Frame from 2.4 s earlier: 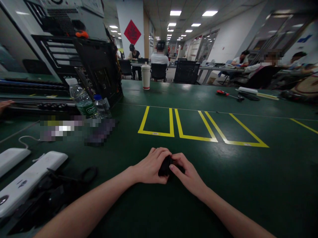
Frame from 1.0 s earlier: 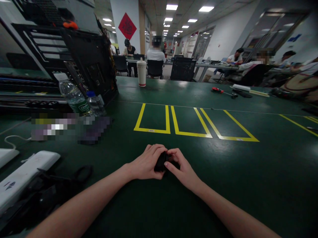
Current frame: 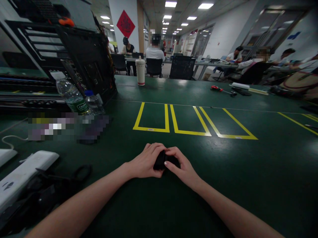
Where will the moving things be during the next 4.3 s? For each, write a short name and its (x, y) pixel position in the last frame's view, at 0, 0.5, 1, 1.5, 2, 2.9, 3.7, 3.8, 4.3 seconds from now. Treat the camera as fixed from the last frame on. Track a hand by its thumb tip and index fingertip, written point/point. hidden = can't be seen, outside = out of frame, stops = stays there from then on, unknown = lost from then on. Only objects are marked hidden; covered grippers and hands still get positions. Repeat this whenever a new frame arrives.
small black computer mouse: (160, 161) (160, 160) (160, 160) (160, 160) (160, 161) (160, 163) (161, 167) (161, 165) (161, 164)
left hand: (162, 172)/(168, 151) (162, 172)/(168, 151) (162, 172)/(168, 151) (162, 171)/(169, 151) (163, 172)/(168, 151) (163, 173)/(167, 154) (163, 176)/(168, 158) (164, 176)/(169, 158) (164, 173)/(168, 155)
right hand: (167, 163)/(166, 157) (166, 165)/(166, 156) (165, 164)/(165, 154) (166, 162)/(165, 154) (166, 162)/(166, 155) (167, 164)/(167, 160) stops

